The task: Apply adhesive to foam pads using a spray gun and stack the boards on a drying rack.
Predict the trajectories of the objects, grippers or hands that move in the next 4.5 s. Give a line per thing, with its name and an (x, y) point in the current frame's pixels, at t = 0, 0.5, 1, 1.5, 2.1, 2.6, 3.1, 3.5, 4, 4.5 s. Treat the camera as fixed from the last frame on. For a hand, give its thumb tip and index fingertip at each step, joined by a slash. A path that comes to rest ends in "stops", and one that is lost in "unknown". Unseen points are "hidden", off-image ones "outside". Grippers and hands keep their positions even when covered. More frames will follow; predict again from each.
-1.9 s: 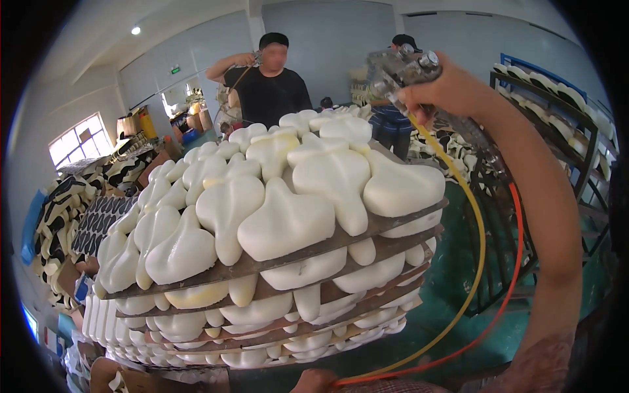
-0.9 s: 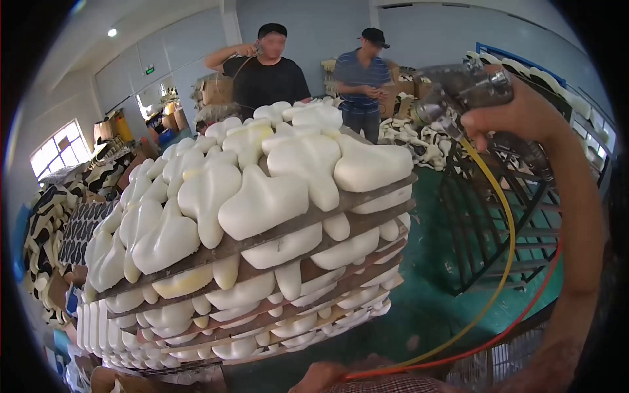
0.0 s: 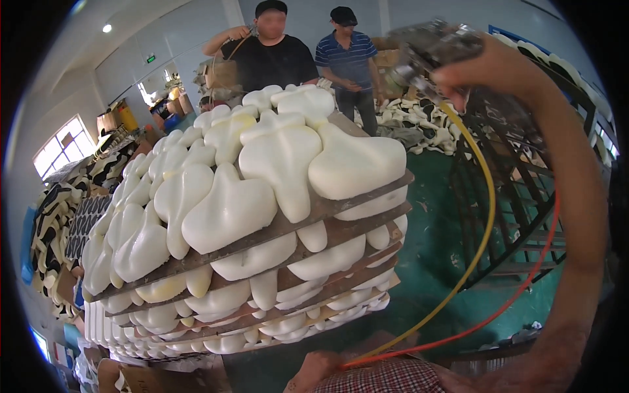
metal spray gun: (435, 49) (517, 64) (550, 119) (442, 264) (432, 254) (438, 252) (466, 258) (487, 286) (481, 312) (477, 302)
yellow and orange hoses: (470, 277) (509, 325) (529, 331) (369, 338) (412, 307) (408, 306) (445, 297) (466, 309) (465, 333) (462, 331)
board of white foam saddle pads: (231, 165) (231, 165) (231, 165) (231, 165) (240, 163) (247, 146) (307, 100) (380, 90) (461, 109) (367, 86)
left hand: (341, 371)/(340, 366) (348, 381)/(354, 374) (356, 382)/(356, 375) (205, 296)/(211, 289) (159, 263)/(165, 267) (163, 255)/(170, 260) (256, 193)/(274, 195) (434, 146)/(439, 147) (490, 152)/(490, 154) (548, 296)/(550, 291)
right hand: (434, 76)/(439, 77) (524, 121)/(519, 109) (558, 172)/(549, 146) (459, 266)/(445, 271) (425, 260)/(419, 260) (431, 255)/(428, 256) (463, 262)/(458, 265) (483, 289)/(479, 287) (477, 312)/(473, 315) (471, 306)/(469, 308)

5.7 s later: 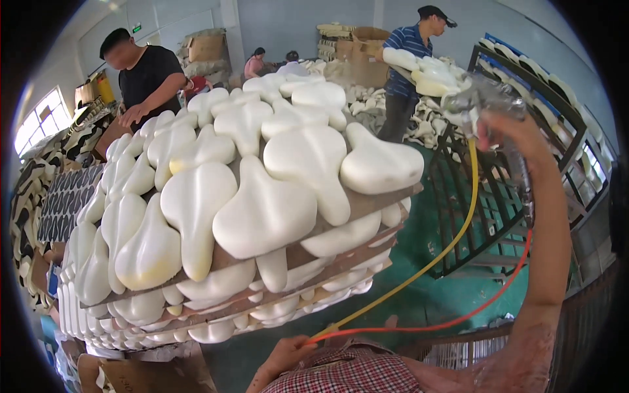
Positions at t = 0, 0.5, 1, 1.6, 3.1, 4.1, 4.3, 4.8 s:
metal spray gun: (486, 103) (439, 56) (461, 87) (553, 155) (445, 55) (559, 163) (549, 209) (359, 41)
yellow and orange hoses: (437, 263) (439, 234) (454, 260) (497, 328) (432, 297) (464, 387) (453, 383) (386, 357)
left hand: (314, 348)/(312, 345) (330, 327)/(331, 320) (323, 338)/(328, 331) (331, 354)/(335, 349) (314, 349)/(323, 340) (317, 389)/(324, 381) (313, 389)/(323, 380) (294, 385)/(306, 376)
right hand: (489, 108)/(483, 111) (435, 73)/(439, 80) (458, 103)/(458, 99) (549, 182)/(547, 160) (438, 88)/(444, 87) (544, 223)/(547, 187) (532, 261)/(540, 216) (336, 101)/(355, 102)

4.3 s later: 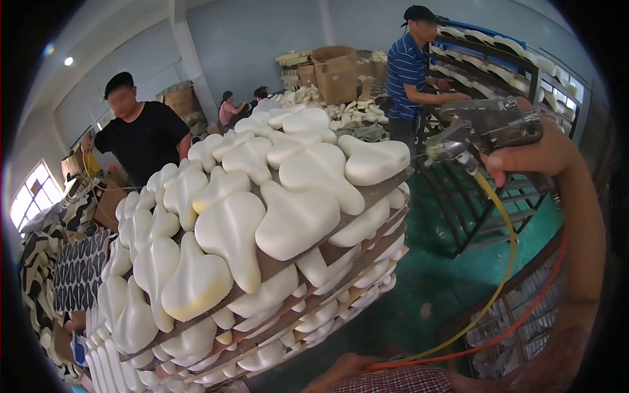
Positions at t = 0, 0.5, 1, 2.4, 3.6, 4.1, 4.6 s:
metal spray gun: (486, 128) (355, 75) (318, 75) (303, 155) (182, 369) (138, 337) (94, 203)
yellow and orange hoses: (496, 295) (434, 290) (420, 299) (413, 386) outside outside (229, 390)
left hand: (378, 372)/(384, 362) (360, 375)/(367, 363) (346, 375)/(350, 369) outside outside outside outside
right hand: (489, 158)/(486, 136) (352, 111)/(360, 110) (315, 107)/(332, 110) (296, 211)/(312, 196) outside/(215, 369) (160, 384)/(180, 363) (100, 226)/(111, 222)

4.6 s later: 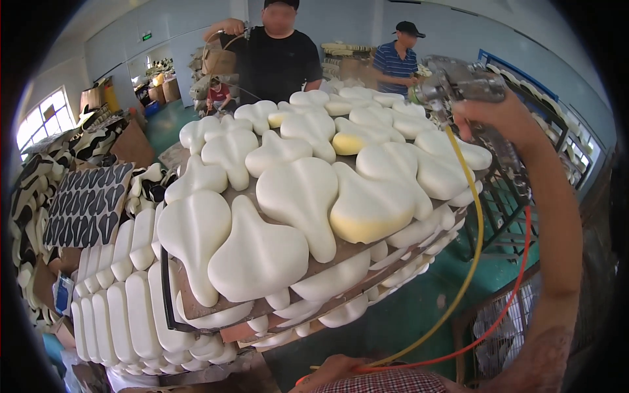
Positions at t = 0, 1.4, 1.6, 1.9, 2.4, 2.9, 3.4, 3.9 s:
metal spray gun: (460, 86) (565, 189) (548, 187) (540, 209) (520, 256) (495, 276) outside (80, 290)
yellow and orange hoses: (464, 290) (524, 319) (515, 333) (486, 342) (463, 383) outside outside outside
left hand: (363, 373)/(366, 367) outside/(401, 384) outside/(395, 388) outside outside outside outside outside
right hand: (461, 106)/(464, 110) (562, 221)/(556, 201) (543, 221)/(539, 206) (536, 243)/(531, 201) (516, 298)/(509, 262) (465, 350)/(485, 302) outside/(330, 387) (151, 372)/(182, 351)

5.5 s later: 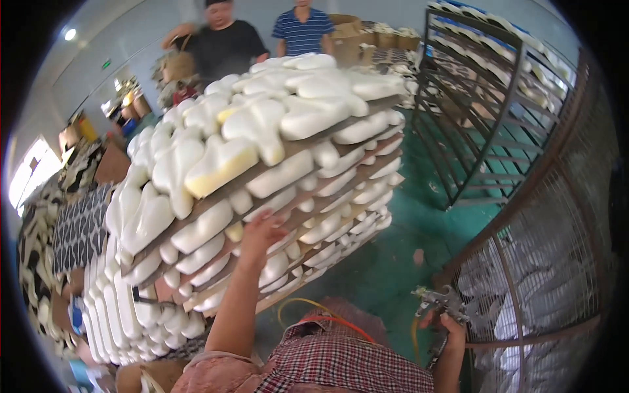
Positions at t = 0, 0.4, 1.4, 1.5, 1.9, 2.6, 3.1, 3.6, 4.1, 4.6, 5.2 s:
metal spray gun: (441, 303) (447, 268) (392, 178) (394, 176) (388, 175) (388, 179) (391, 181) (391, 187) (390, 193) (385, 204) (378, 198)
yellow and orange hoses: (319, 309) (401, 259) (401, 203) (402, 200) (400, 201) (396, 201) (401, 201) (365, 212) (361, 213) (360, 216) (366, 225)
board of white foam saddle pads: (231, 128) (240, 126) (253, 128) (252, 127) (254, 128) (254, 127) (256, 128) (256, 131) (255, 132) (249, 133) (252, 127)
left hand: (272, 218)/(275, 213) (228, 191)/(234, 191) (212, 208)/(224, 213) (213, 207)/(226, 213) (217, 206)/(228, 209) (218, 193)/(228, 195) (216, 199)/(226, 200) (218, 204)/(226, 203) (218, 207)/(227, 204) (216, 208)/(224, 204) (216, 206)/(227, 209)
right hand: (444, 316)/(434, 304) (446, 274)/(439, 267) (392, 186)/(388, 185) (394, 183)/(389, 182) (389, 184)/(384, 182) (389, 187)/(383, 182) (393, 188)/(387, 184) (392, 194)/(385, 188) (390, 200)/(384, 194) (386, 211)/(381, 207) (380, 205)/(375, 199)

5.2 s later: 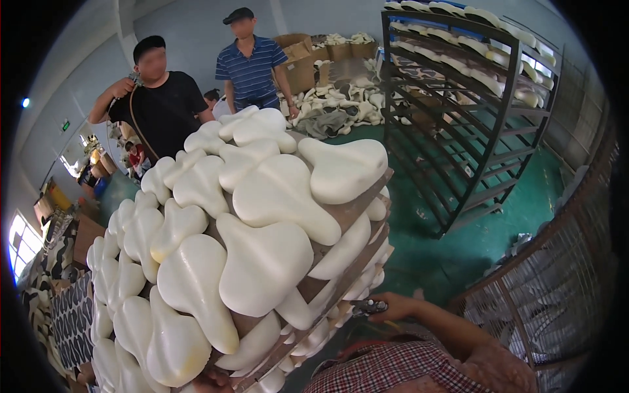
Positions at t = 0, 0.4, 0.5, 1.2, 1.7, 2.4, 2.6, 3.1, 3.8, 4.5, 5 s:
metal spray gun: (369, 308) (366, 310) (369, 312) (384, 318) (384, 322) (381, 320) (379, 319) (370, 316) (375, 306) (375, 294) (413, 264)
yellow and orange hoses: (359, 344) (351, 340) (352, 341) (361, 343) (360, 346) (360, 342) (359, 340) hidden hidden (394, 314) (411, 294)
board of white foam saddle pads: (204, 218) (204, 219) (203, 220) (203, 218) (203, 219) (204, 218) (204, 219) (216, 215) (204, 219) (201, 217) (202, 186)
left hand: (191, 366)/(203, 370) (190, 367)/(196, 359) (192, 366)/(198, 358) (190, 365)/(198, 360) (189, 365)/(198, 360) (191, 366)/(198, 361) (190, 366)/(198, 361) (190, 365)/(201, 365) (189, 364)/(198, 359) (187, 367)/(200, 364) (171, 348)/(185, 343)
right hand: (372, 320)/(364, 307) (369, 324)/(363, 310) (371, 325)/(364, 311) (384, 331)/(377, 316) (384, 335)/(378, 318) (382, 332)/(375, 317) (380, 330)/(373, 315) (374, 328)/(367, 314) (377, 321)/(370, 307) (380, 308)/(371, 291) (419, 278)/(408, 263)

